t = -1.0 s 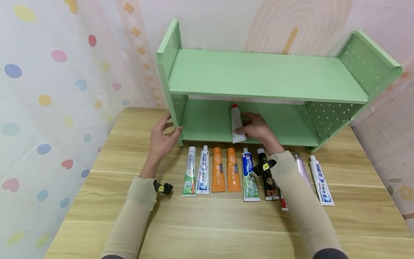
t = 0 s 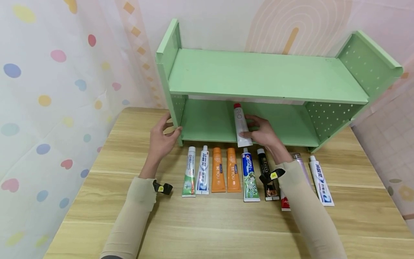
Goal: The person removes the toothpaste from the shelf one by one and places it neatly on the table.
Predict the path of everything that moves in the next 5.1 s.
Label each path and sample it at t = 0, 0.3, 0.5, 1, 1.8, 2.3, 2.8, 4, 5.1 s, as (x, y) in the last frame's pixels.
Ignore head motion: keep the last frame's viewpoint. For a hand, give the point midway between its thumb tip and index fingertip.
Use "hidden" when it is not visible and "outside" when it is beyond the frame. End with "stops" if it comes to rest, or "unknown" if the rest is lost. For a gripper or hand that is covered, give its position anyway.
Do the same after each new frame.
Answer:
white toothpaste tube with red cap: hidden (245, 128) (247, 132) (256, 137) (270, 143) (280, 147) (288, 149) (312, 163) (336, 171)

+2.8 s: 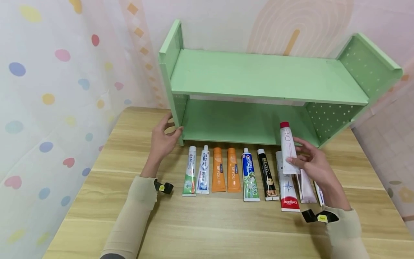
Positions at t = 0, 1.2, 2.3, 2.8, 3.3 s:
white toothpaste tube with red cap: (289, 149) (312, 164) (336, 172) (336, 178) (332, 183)
right hand: (280, 147) (302, 161) (323, 169) (323, 174) (322, 180)

